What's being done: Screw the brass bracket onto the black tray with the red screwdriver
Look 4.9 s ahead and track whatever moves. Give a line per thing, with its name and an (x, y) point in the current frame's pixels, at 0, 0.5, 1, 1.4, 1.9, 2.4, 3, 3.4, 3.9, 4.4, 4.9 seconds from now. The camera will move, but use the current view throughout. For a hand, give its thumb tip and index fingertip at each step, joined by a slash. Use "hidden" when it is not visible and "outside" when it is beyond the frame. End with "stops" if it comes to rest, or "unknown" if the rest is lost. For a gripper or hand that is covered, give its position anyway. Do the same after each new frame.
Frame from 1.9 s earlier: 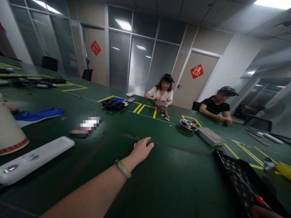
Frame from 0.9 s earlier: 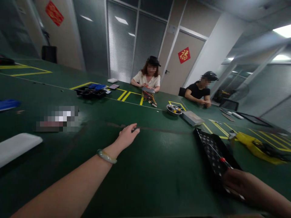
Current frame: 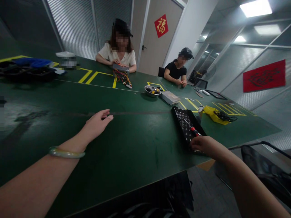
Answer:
brass bracket: (198, 150) (198, 150) (199, 150) (198, 150) (197, 149) (195, 149) (190, 133) stops
right hand: (193, 146)/(191, 147) (202, 147)/(198, 147) (203, 148)/(199, 148) (203, 143)/(199, 142) (197, 147)/(196, 149) (198, 147)/(196, 149) (199, 136)/(197, 135) (203, 135)/(202, 134) (206, 138)/(208, 137) (207, 137)/(208, 137) (206, 139)/(206, 141)

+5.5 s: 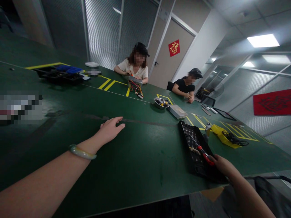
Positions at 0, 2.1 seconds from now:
black plastic tray: (199, 150) (132, 135)
right hand: (210, 155)/(211, 161) (148, 130)/(149, 126)

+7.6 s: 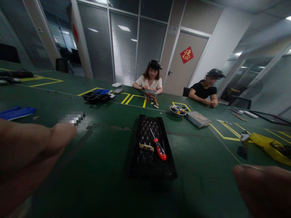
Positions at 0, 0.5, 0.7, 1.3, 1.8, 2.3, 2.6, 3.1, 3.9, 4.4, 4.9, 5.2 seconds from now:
red-handled screwdriver: (156, 141) (156, 141) (156, 141) (156, 140) (156, 141) (165, 126) (168, 126) (168, 125) stops
brass bracket: (146, 147) (146, 147) (146, 147) (149, 147) (147, 148) (149, 151) (149, 147) (150, 147) (152, 165) (152, 173) stops

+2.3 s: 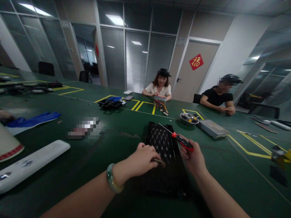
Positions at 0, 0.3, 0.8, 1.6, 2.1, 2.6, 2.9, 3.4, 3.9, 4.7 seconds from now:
brass bracket: (159, 162) (159, 158) (160, 158) (163, 180) (163, 190) (162, 190) (162, 190) (156, 177) stops
left hand: (158, 164)/(161, 161) (159, 160)/(161, 159) (162, 165)/(163, 161) (161, 178)/(160, 180) (160, 184)/(157, 187) (159, 185)/(156, 188) (159, 185)/(156, 188) (159, 166)/(163, 168) (159, 172)/(164, 172) (164, 156)/(164, 156)
right hand: (189, 139)/(179, 136) (196, 137)/(185, 137) (193, 139)/(185, 138) (192, 139)/(184, 138) (192, 139)/(184, 138) (191, 139)/(183, 138) (191, 139)/(183, 138) (193, 138)/(184, 137) stops

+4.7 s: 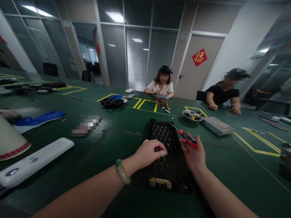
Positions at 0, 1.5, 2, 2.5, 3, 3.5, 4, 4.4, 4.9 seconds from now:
red-handled screwdriver: (181, 133) (183, 130) (206, 132) (191, 134) (189, 136) (188, 135) (213, 143) (267, 155) (250, 157)
left hand: (167, 153)/(166, 153) (164, 148)/(164, 148) (153, 167)/(152, 166) (151, 167)/(149, 167) stops
right hand: (197, 135)/(187, 133) (208, 137)/(198, 134) (216, 137)/(213, 138) (205, 137)/(198, 136) (202, 137)/(195, 137) (202, 136)/(195, 137) (215, 137)/(216, 142) (248, 138)/(264, 152) (234, 141)/(238, 150)

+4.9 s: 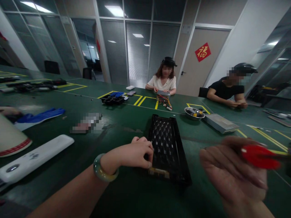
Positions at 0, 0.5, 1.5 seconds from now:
red-handled screwdriver: (259, 157) (203, 175) (193, 134)
left hand: (151, 166)/(148, 165) (151, 166)/(148, 166) (162, 158)/(165, 158)
right hand: (241, 139)/(246, 149) (211, 147)/(213, 162) (208, 135)/(201, 135)

